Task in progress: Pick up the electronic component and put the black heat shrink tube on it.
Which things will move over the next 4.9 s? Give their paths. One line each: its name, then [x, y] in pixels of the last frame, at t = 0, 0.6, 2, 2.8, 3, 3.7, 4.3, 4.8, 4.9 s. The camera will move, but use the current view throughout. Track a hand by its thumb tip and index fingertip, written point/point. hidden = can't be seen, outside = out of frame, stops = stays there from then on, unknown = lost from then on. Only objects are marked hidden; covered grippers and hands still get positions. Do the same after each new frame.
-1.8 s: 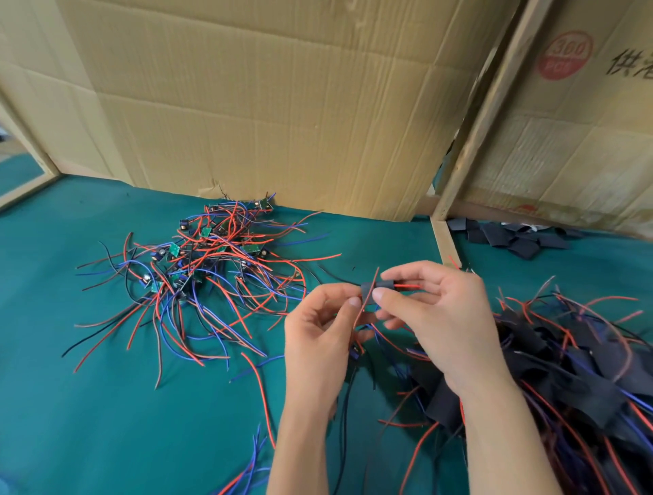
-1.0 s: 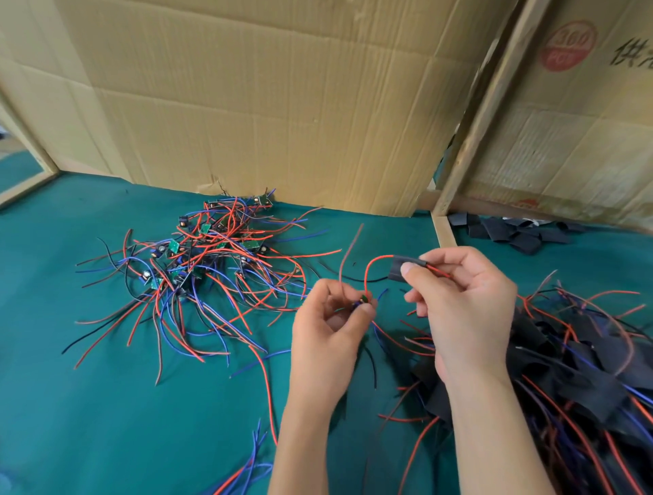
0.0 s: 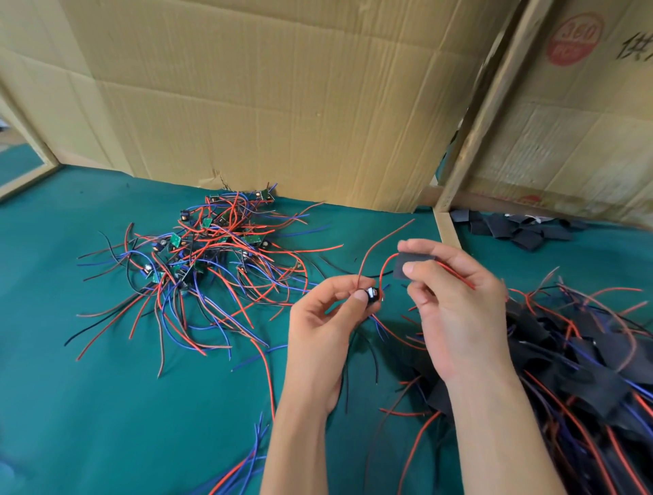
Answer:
wired electronic component: [371, 294] [366, 291] [370, 282] [385, 295] [386, 305] [365, 318] [350, 315] stops
black heat shrink tube: [411, 266] [392, 272] [389, 268] [413, 263] [413, 263] [416, 263] [441, 250] [454, 243] [456, 242]
left hand: [365, 295]/[375, 287] [357, 291]/[363, 286] [366, 296]/[366, 280] [365, 322]/[389, 294] [381, 320]/[393, 286] [384, 320]/[368, 311] [356, 290]/[364, 277] [360, 295]/[367, 277] [360, 295]/[367, 277]
right hand: [404, 270]/[407, 249] [385, 290]/[386, 256] [381, 267]/[381, 253] [403, 256]/[405, 246] [403, 256]/[407, 244] [415, 257]/[409, 243] [441, 244]/[437, 232] [456, 234]/[454, 232] [459, 232]/[457, 231]

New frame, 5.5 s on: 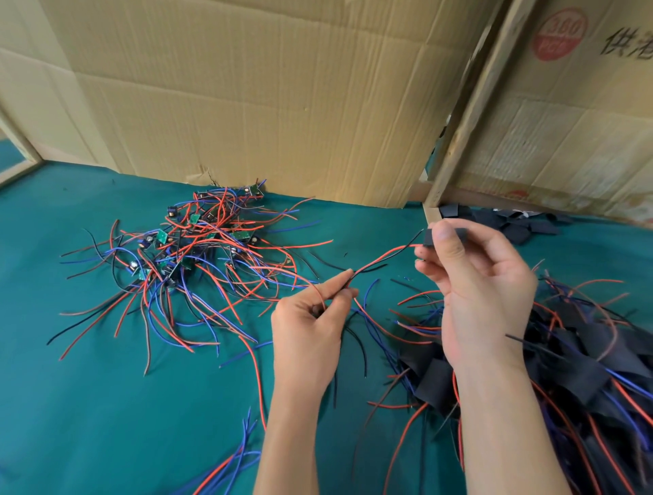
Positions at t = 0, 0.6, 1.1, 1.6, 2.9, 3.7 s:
wired electronic component: [320, 308] [317, 309] [315, 307] [317, 306] [328, 296] [351, 297]
black heat shrink tube: [444, 237] [442, 242] [439, 242] [440, 242] [396, 254] [366, 275]
left hand: [348, 286]/[357, 273] [339, 295]/[352, 274] [339, 279]/[345, 272] [343, 284]/[351, 277] [350, 287]/[357, 274] [341, 293]/[339, 262]
right hand: [442, 225]/[443, 225] [439, 227]/[442, 234] [438, 228]/[438, 235] [437, 227]/[439, 235] [393, 252]/[398, 244] [347, 273]/[368, 270]

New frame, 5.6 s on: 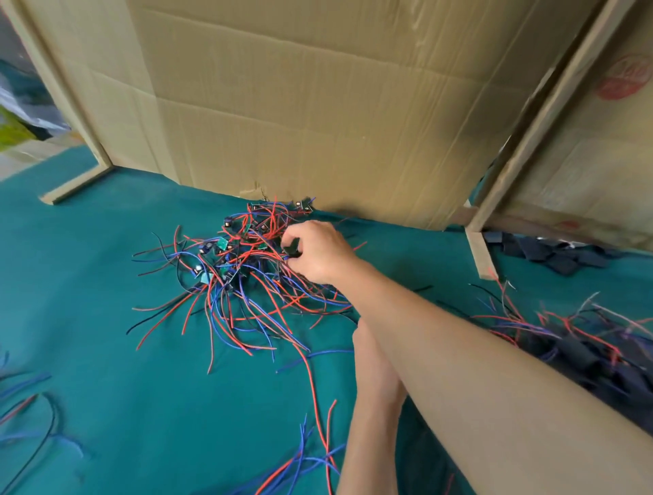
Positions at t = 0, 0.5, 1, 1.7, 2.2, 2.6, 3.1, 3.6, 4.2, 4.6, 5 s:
wired electronic component: [293, 249] [311, 252] [362, 245] [434, 320] [425, 329] [423, 333] [408, 321] [414, 318] [429, 326] [432, 336] [415, 335]
black heat shrink tube: hidden hidden hidden hidden [525, 246] [511, 230] [398, 313] [410, 316] [522, 253] [520, 249] [527, 254]
right hand: [288, 263]/[284, 247] [320, 258]/[308, 246] [345, 252]/[354, 243] [420, 315]/[430, 313] [536, 272]/[522, 253] [520, 234]/[532, 233] [404, 334]/[389, 303] [423, 316]/[429, 285] [532, 250]/[545, 252] [530, 249]/[538, 250] [530, 254]/[554, 246]

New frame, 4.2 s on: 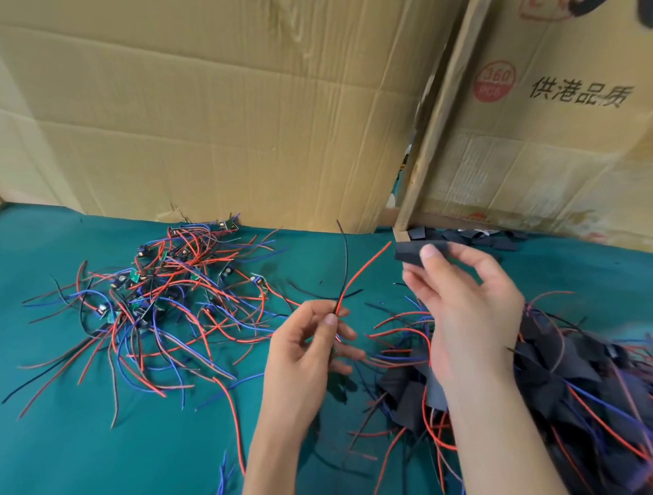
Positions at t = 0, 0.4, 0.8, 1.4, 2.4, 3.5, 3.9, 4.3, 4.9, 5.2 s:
wired electronic component: [333, 339] [336, 349] [323, 349] [317, 347] [315, 345] [309, 341] [329, 344] [333, 345] stops
black heat shrink tube: [419, 252] [416, 248] [419, 254] [416, 259] [415, 270] [421, 269] [375, 287] [371, 287] [385, 275] [383, 279]
left hand: [329, 317]/[345, 317] [339, 326]/[356, 328] [341, 335]/[359, 336] [332, 335]/[350, 334] [327, 331]/[346, 321] [324, 325]/[343, 318] [365, 326]/[365, 318] [362, 329]/[365, 316] [350, 315]/[362, 304] [353, 318]/[362, 306]
right hand: [427, 249]/[438, 249] [425, 248]/[431, 248] [422, 253]/[437, 244] [419, 257]/[434, 248] [415, 263]/[433, 261] [427, 263]/[434, 261] [380, 280]/[388, 274] [374, 281]/[384, 275] [388, 268]/[402, 266] [385, 273]/[399, 270]

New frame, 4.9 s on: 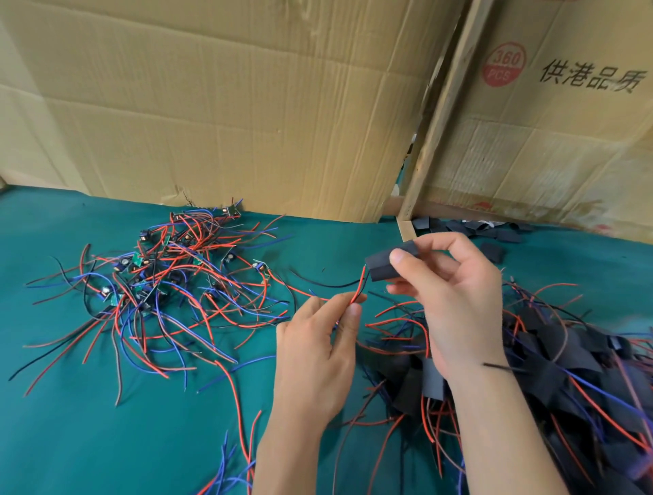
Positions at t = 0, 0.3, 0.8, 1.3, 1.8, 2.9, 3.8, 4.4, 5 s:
wired electronic component: [338, 327] [339, 328] [325, 311] [319, 321] [330, 297] [353, 298] hidden hidden hidden
black heat shrink tube: [392, 261] [390, 265] [347, 296] [372, 277] [370, 268] [364, 283] [384, 333] [399, 368] [399, 368]
wired electronic component: [259, 265] [259, 265] [259, 265] [259, 265] [259, 265] [259, 265] [258, 265] [349, 329] [360, 350]
left hand: [355, 300]/[367, 290] [358, 304]/[367, 293] [326, 322]/[325, 276] [335, 333]/[326, 293] [329, 307]/[332, 285] [350, 299]/[344, 290] [356, 353]/[362, 359] [338, 305]/[368, 307] [353, 331]/[364, 335]
right hand: [395, 254]/[409, 252] [392, 259]/[406, 257] [347, 298]/[353, 273] [369, 275]/[397, 237] [373, 267]/[411, 231] [362, 281]/[399, 228] [270, 275]/[250, 269] [348, 318]/[347, 317] [474, 263]/[472, 247]

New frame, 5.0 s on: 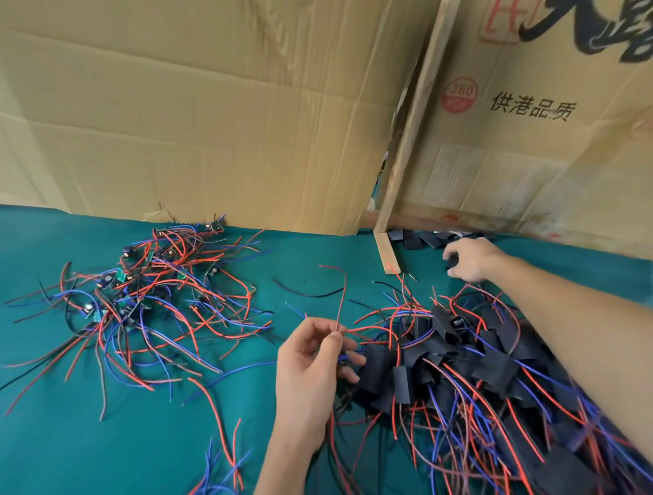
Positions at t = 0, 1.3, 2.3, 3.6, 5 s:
wired electronic component: [340, 354] [329, 357] [328, 352] [342, 335] [394, 339]
black heat shrink tube: [452, 261] [341, 311] [328, 308] [350, 317] [390, 336]
left hand: [333, 337]/[343, 340] [330, 331]/[341, 338] [326, 330]/[339, 332] [338, 347]/[335, 330] [350, 344]/[347, 347]
right hand: [445, 271]/[444, 256] [344, 320]/[326, 288] [334, 301]/[333, 270] [344, 297]/[358, 281] [370, 322]/[384, 299]

